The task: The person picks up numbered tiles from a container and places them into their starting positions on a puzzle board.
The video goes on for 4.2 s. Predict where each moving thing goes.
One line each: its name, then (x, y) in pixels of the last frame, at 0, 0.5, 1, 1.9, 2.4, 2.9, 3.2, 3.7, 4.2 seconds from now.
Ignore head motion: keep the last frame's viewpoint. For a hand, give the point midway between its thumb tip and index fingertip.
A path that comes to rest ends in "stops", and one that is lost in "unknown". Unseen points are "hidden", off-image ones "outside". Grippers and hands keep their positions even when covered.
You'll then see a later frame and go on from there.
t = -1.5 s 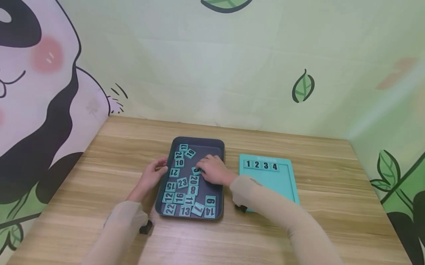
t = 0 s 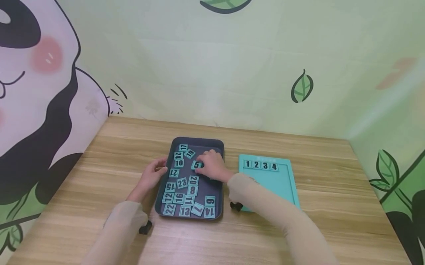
teal number 5 tile: (197, 166) (212, 161) (252, 160) (285, 167) stops
right hand: (195, 163) (210, 159) (245, 158) (277, 164) (276, 165) (274, 159) (260, 154) (226, 152) (211, 157)

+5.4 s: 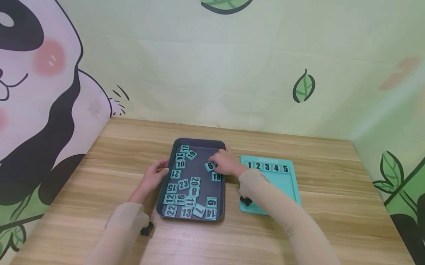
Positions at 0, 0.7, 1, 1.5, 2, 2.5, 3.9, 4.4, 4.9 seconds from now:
teal number 6 tile: (211, 166) (221, 156) (236, 159) (250, 169) (250, 174) stops
right hand: (209, 162) (220, 154) (233, 156) (245, 167) (246, 170) (243, 168) (202, 196) (196, 203) (199, 198)

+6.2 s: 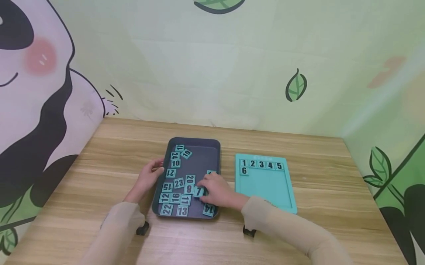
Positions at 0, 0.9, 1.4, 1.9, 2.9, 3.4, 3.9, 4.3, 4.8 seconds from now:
teal number 7 tile: (199, 192) (240, 171) (253, 172) stops
teal number 8 tile: (189, 188) (189, 188) (189, 188) (189, 188) (189, 188) (189, 188) (190, 189) (192, 190) (198, 193)
right hand: (198, 187) (235, 169) (247, 168) (248, 169) (224, 167) (198, 181) (188, 187) (188, 188) (195, 188)

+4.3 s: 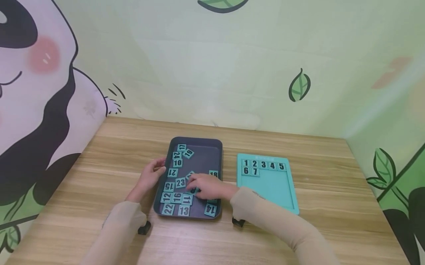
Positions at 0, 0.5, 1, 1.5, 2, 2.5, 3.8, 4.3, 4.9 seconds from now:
teal number 8 tile: (194, 190) (200, 193) (198, 192) (198, 191) (209, 176) (242, 169) (264, 172) stops
right hand: (190, 187) (196, 188) (194, 188) (197, 185) (209, 172) (238, 165) (259, 169) (256, 165) (243, 162)

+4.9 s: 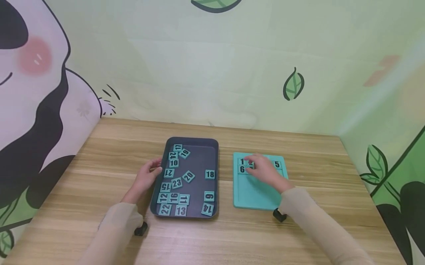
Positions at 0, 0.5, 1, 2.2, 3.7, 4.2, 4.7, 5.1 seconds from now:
teal number 9 tile: (209, 197) (209, 197) (209, 197) (205, 193) (239, 166) (267, 170) stops
right hand: (239, 161) (225, 164) (209, 179) (201, 187) (236, 165) (261, 168) stops

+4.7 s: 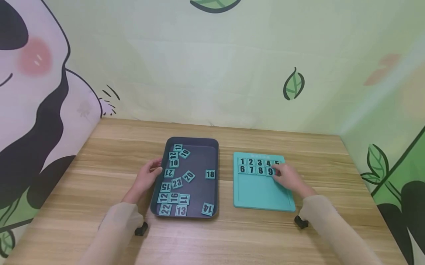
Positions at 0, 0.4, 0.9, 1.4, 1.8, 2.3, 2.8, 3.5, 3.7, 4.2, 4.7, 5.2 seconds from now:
teal number 10 tile: (173, 163) (173, 163) (173, 163) (173, 163) (173, 163) (173, 163) (173, 163) (174, 163) (174, 163) (178, 160) (195, 164) (226, 168)
right hand: (265, 169) (263, 168) (259, 163) (240, 159) (217, 152) (189, 148) (177, 154) (174, 161) (174, 160) (179, 158) (194, 161) (223, 165)

